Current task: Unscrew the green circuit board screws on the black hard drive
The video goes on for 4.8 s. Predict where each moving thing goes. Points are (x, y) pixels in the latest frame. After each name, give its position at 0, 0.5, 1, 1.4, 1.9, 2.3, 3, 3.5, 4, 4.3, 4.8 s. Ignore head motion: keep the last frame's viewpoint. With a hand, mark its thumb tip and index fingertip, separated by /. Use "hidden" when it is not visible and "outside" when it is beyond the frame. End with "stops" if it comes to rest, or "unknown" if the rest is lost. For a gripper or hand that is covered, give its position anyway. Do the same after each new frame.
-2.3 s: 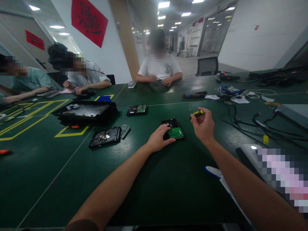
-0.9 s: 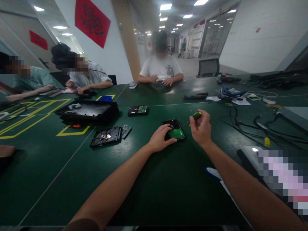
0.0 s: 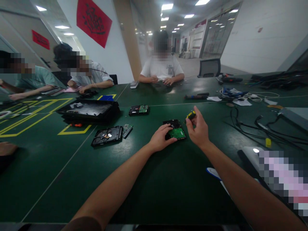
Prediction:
right hand: (187, 120)/(195, 106) (187, 121)/(194, 107) (185, 122)/(189, 109) stops

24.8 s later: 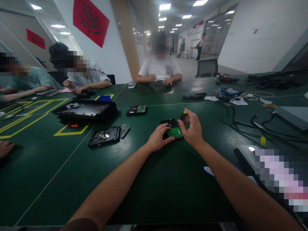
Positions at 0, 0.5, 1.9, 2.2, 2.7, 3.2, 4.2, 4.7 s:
yellow and black screwdriver: (183, 117) (182, 116) (182, 118) (182, 118) (184, 120) (185, 120) (177, 114) (178, 118)
right hand: (181, 122)/(185, 108) (181, 121)/(185, 108) (185, 120)/(184, 109) (186, 114)/(184, 112) (184, 114)/(184, 114) (183, 115)/(182, 115) (172, 111)/(173, 112) (177, 108)/(176, 113)

